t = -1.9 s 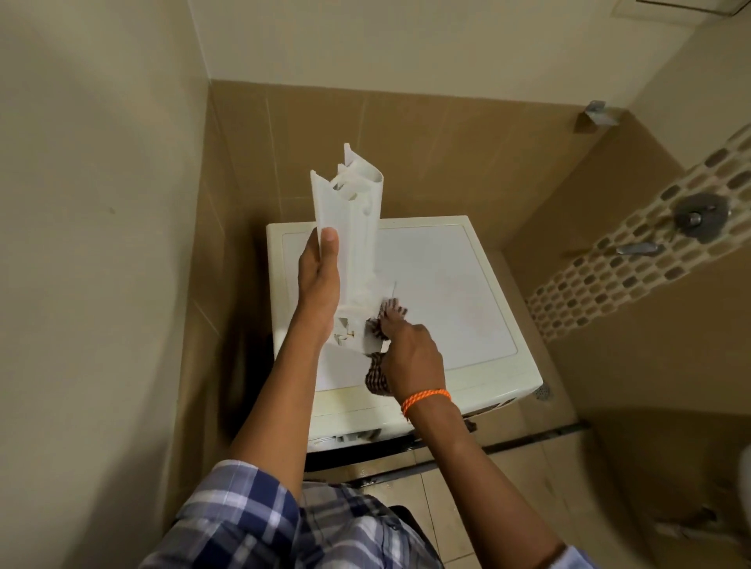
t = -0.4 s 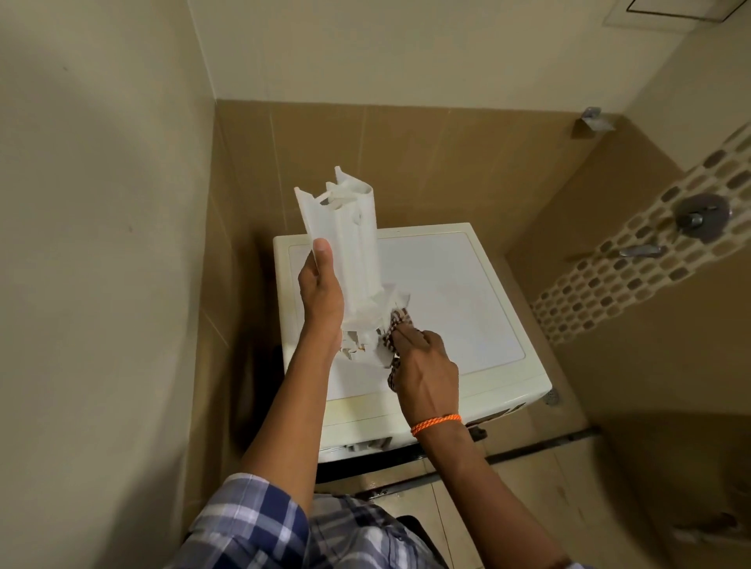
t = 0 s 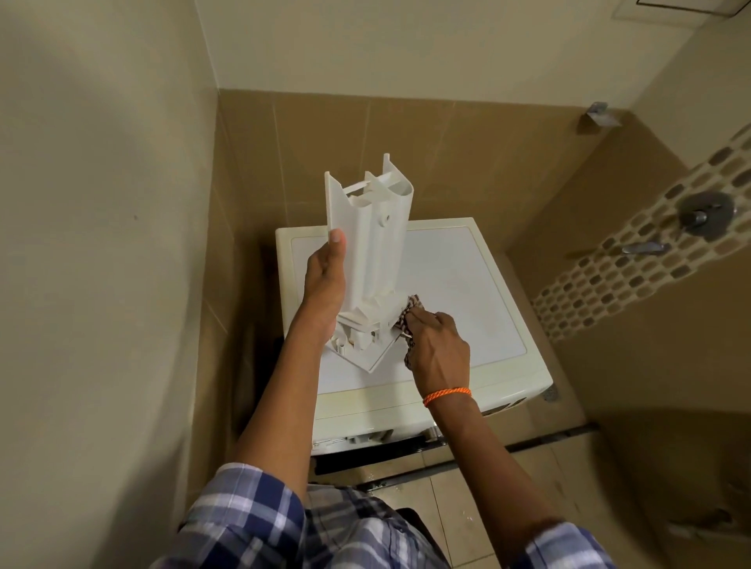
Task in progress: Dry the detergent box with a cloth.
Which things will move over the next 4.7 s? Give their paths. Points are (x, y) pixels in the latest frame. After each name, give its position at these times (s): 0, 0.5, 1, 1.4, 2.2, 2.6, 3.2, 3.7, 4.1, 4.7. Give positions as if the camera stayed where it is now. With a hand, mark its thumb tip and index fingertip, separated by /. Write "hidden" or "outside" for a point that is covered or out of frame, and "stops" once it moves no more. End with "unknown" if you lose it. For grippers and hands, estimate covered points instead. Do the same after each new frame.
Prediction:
white plastic detergent drawer: (368, 258) (359, 251) (349, 257) (358, 244) (362, 254) (376, 252) (399, 262) (387, 265) (395, 260) (368, 249)
brown and white checkered cloth: (410, 319) (380, 345) (391, 336) (418, 338) (395, 364) (390, 340) (377, 339) (428, 341) (368, 365) (361, 370)
left hand: (337, 231)/(350, 236) (350, 236)/(347, 238) (334, 234)/(339, 236) (328, 234)/(330, 233) (339, 241)/(334, 238) (338, 247)/(330, 257) (355, 260)/(351, 264) (373, 265)/(368, 275) (381, 260)/(377, 258) (357, 257)/(348, 253)
right hand: (425, 365)/(409, 335) (391, 396)/(377, 351) (398, 382)/(390, 337) (438, 338)/(423, 314) (411, 367)/(398, 347) (378, 405)/(387, 344) (371, 393)/(367, 344) (436, 378)/(430, 343) (376, 390)/(370, 356) (369, 377)/(357, 352)

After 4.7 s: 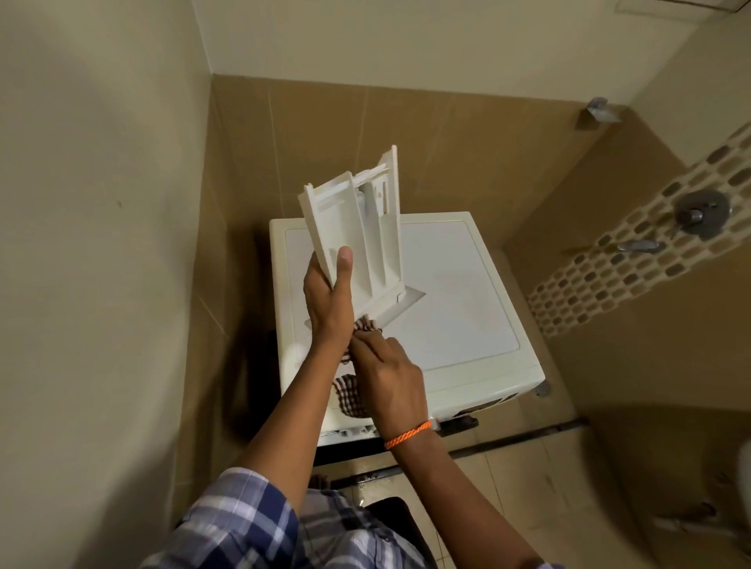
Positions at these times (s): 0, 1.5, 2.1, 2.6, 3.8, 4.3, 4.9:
white plastic detergent drawer: (361, 241) (360, 243) (357, 238) (357, 261) hidden hidden (388, 359)
brown and white checkered cloth: (353, 364) (404, 307) (404, 344) (420, 352) hidden hidden (466, 410)
left hand: (350, 248)/(341, 245) (336, 237)/(343, 242) (368, 242)/(363, 239) (388, 272)/(345, 252) unknown
right hand: (361, 371)/(349, 345) (411, 334)/(402, 316) (418, 330)/(403, 318) (421, 346)/(406, 327) unknown

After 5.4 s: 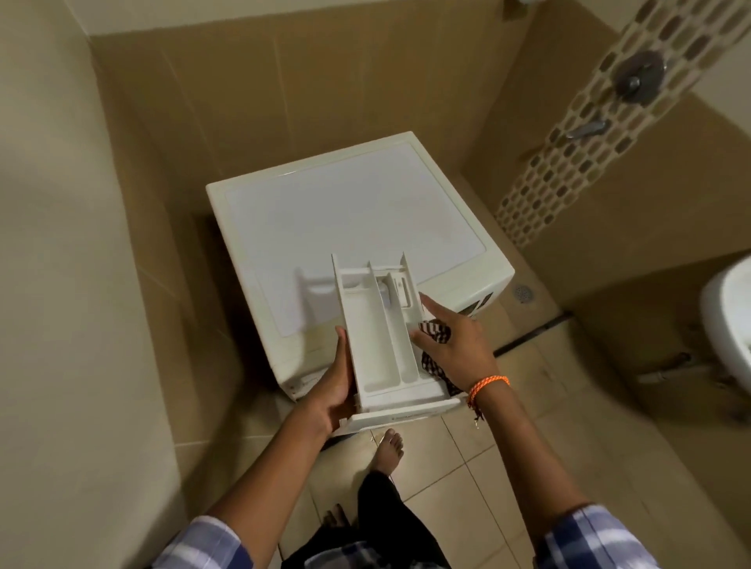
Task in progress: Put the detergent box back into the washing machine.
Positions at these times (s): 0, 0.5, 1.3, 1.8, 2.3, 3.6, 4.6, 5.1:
white plastic detergent drawer: (381, 340) (359, 439) (349, 451) (340, 424) (342, 407) (320, 374) (336, 432) (336, 429)
brown and white checkered cloth: (434, 346) (406, 420) hidden hidden (431, 461) (333, 396) (359, 472) (359, 472)
left hand: (341, 330)/(384, 351) (331, 404)/(333, 405) (320, 424)/(323, 427) (311, 401)/(330, 421) (307, 379)/(315, 384) (303, 387)/(306, 391) (348, 446)/(349, 458) (332, 445)/(339, 455)
right hand: (409, 329)/(423, 293) (395, 413)/(398, 370) (379, 436)/(374, 404) (370, 401)/(363, 382) (408, 427)/(408, 409) (347, 368)/(339, 375) (373, 436)/(361, 442) (371, 436)/(360, 443)

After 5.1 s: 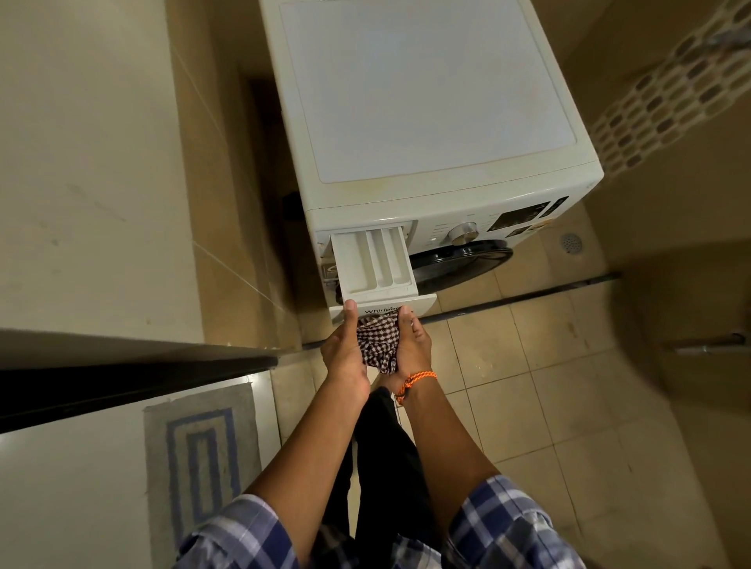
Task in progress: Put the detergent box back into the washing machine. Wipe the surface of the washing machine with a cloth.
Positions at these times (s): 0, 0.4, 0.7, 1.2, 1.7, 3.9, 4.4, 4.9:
white plastic detergent drawer: (373, 267) (368, 241) (363, 234) (378, 220) stops
brown and white checkered cloth: (378, 340) (370, 279) (366, 269) (401, 165) (385, 171) hidden (525, 175) (464, 175)
left hand: (357, 303)/(361, 320) (344, 248)/(349, 261) (335, 237)/(347, 253) (326, 146)/(330, 150) (340, 149)/(348, 141) (365, 154)/(369, 127) (376, 153)/(371, 124) (376, 153)/(372, 124)
right hand: (398, 308)/(384, 315) (389, 245)/(375, 258) (381, 236)/(367, 252) (433, 123)/(423, 131) (366, 181)/(368, 165) unknown

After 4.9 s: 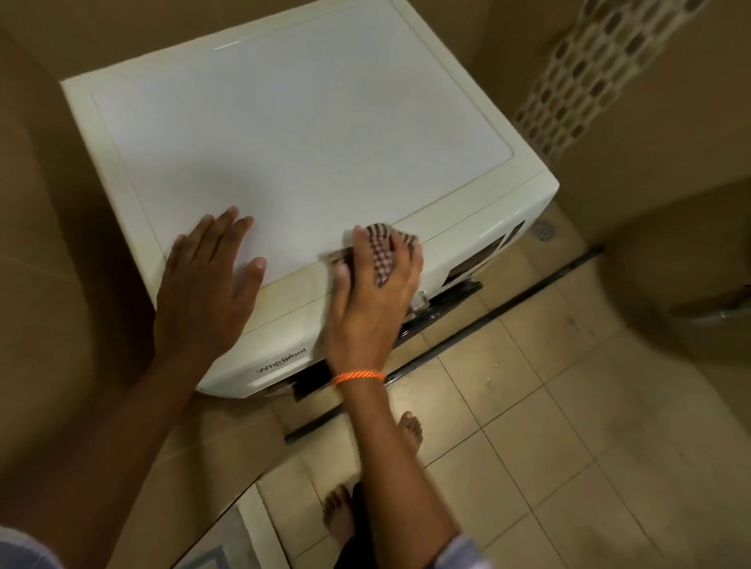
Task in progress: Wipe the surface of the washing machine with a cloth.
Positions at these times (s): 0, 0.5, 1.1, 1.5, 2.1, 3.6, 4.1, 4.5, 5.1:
brown and white checkered cloth: (381, 250) (516, 159) (252, 268) (491, 152) (182, 242) (375, 122) (342, 119) (187, 175) (415, 70)
left hand: (255, 257)/(242, 216) (255, 259)/(239, 216) (221, 249)/(216, 214) (241, 254)/(219, 213) (167, 251)/(138, 208) (234, 247)/(171, 213) stops
right hand: (341, 262)/(360, 231) (493, 164)/(504, 147) (249, 303)/(236, 262) (476, 166)/(479, 139) (183, 281)/(166, 239) (365, 132)/(361, 129) (318, 134)/(326, 130) (180, 211)/(175, 186) (394, 86)/(409, 66)

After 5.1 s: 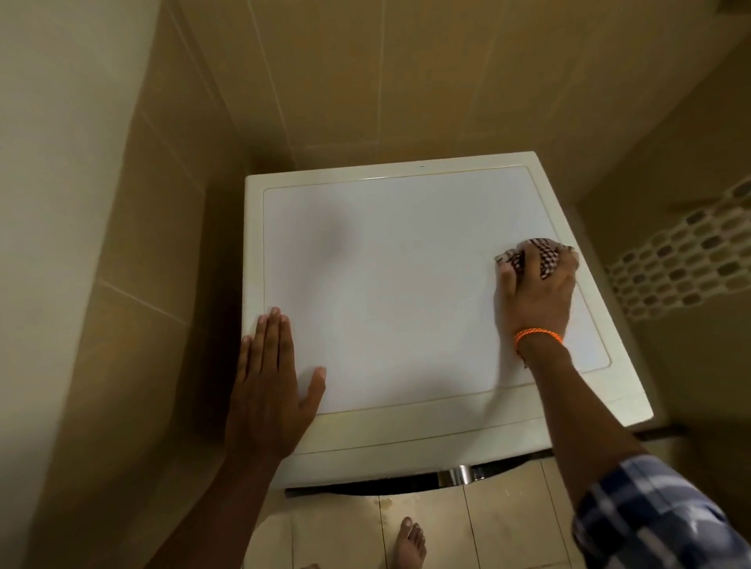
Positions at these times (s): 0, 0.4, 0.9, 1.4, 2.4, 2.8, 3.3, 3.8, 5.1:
brown and white checkered cloth: (534, 257) (272, 279) (463, 242) (394, 246) (537, 227) (294, 243) (408, 218) (462, 208) (442, 180)
right hand: (509, 265)/(529, 247) (249, 306)/(256, 282) (447, 253)/(446, 238) (369, 261)/(382, 244) (513, 229)/(529, 216) (266, 270)/(278, 243) (393, 232)/(395, 214) (434, 218)/(446, 205) (416, 188)/(433, 175)

